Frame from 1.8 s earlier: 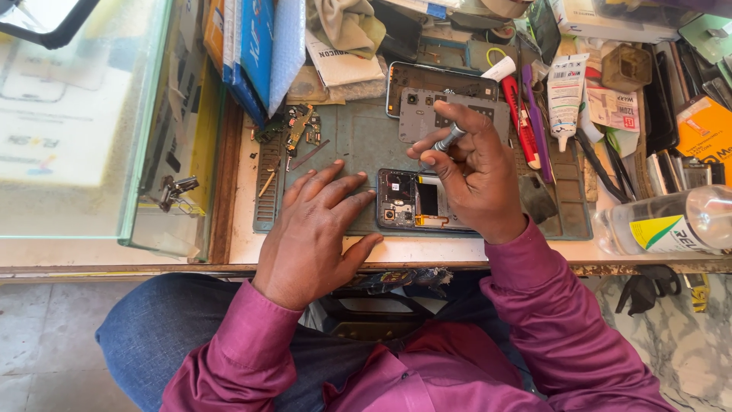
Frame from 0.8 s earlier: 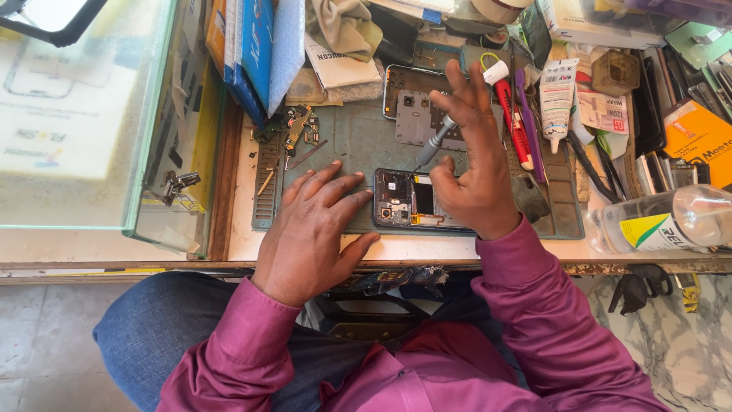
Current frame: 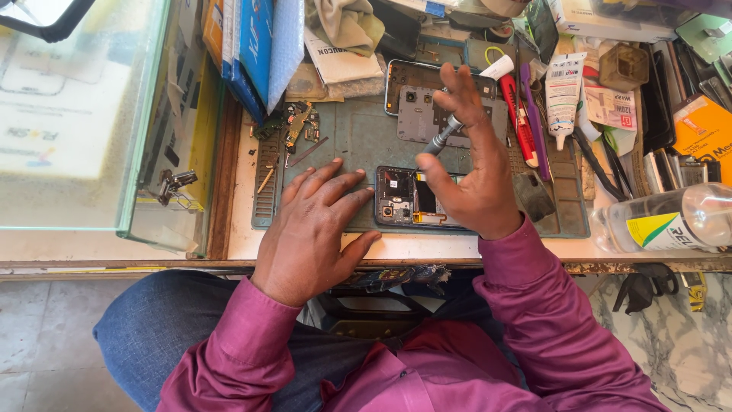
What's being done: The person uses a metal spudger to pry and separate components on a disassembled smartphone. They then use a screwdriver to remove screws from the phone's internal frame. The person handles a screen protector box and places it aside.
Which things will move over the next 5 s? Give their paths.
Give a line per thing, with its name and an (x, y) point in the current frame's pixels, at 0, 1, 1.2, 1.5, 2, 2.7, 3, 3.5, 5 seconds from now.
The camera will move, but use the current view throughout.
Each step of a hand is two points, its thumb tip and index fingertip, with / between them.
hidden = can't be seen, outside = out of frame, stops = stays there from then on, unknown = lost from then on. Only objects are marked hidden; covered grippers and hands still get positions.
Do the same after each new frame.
silver precision screwdriver: (439, 140) (443, 140) (447, 142) (484, 120) (517, 114) (515, 114) (490, 119) (433, 136) (427, 139)
right hand: (435, 157)/(434, 95) (433, 162)/(447, 94) (440, 161)/(462, 89) (466, 134)/(511, 72) (512, 109)/(520, 102) (508, 110)/(515, 106) (467, 123)/(489, 106) (412, 148)/(426, 96) (440, 150)/(424, 99)

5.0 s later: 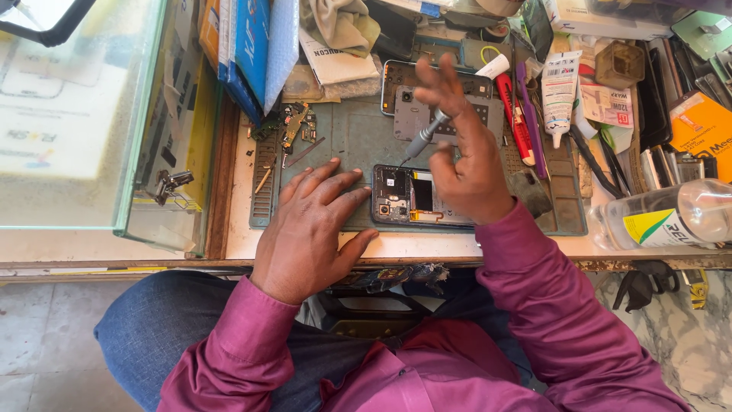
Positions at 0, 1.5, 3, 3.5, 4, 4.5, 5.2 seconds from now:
silver precision screwdriver: (423, 137) (435, 130) (405, 142) stops
right hand: (437, 149)/(419, 98) (417, 147)/(445, 76) (386, 162)/(393, 108) (392, 162)/(390, 111) (403, 158)/(391, 106) (410, 157)/(395, 103) (400, 158)/(400, 100)

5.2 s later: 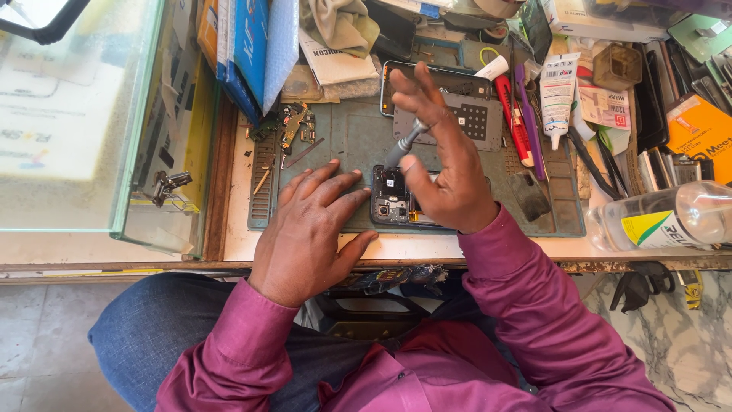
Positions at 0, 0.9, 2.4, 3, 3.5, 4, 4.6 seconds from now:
silver precision screwdriver: (403, 145) (427, 135) (424, 152) (424, 164) (424, 171) (425, 169) (417, 201)
left hand: (371, 235)/(366, 191) (372, 235)/(365, 190) (370, 235)/(363, 190) (370, 235)/(364, 190) (370, 235)/(364, 190) (369, 236)/(364, 190) (367, 224)/(361, 215)
right hand: (398, 158)/(399, 100) (413, 152)/(447, 73) (408, 161)/(416, 146) (401, 169)/(399, 161) (401, 174)/(402, 168) (403, 171)/(404, 166) (406, 219)/(405, 201)

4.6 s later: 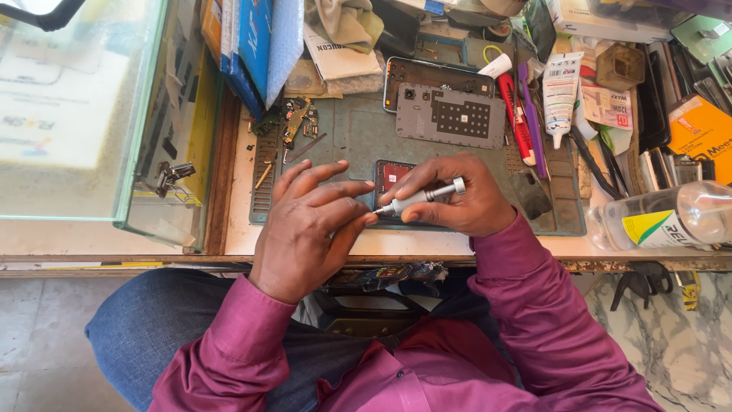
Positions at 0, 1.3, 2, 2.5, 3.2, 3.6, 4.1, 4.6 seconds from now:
silver precision screwdriver: (419, 198) (425, 179) (426, 183) (426, 181) (426, 183) (425, 182) (427, 183) (424, 190)
right hand: (407, 216)/(406, 198) (406, 183)/(413, 180) (406, 189)/(415, 185) (407, 185)/(416, 182) (408, 188)/(417, 184) (407, 185)/(415, 182) (409, 186)/(417, 182) (404, 193)/(414, 189)

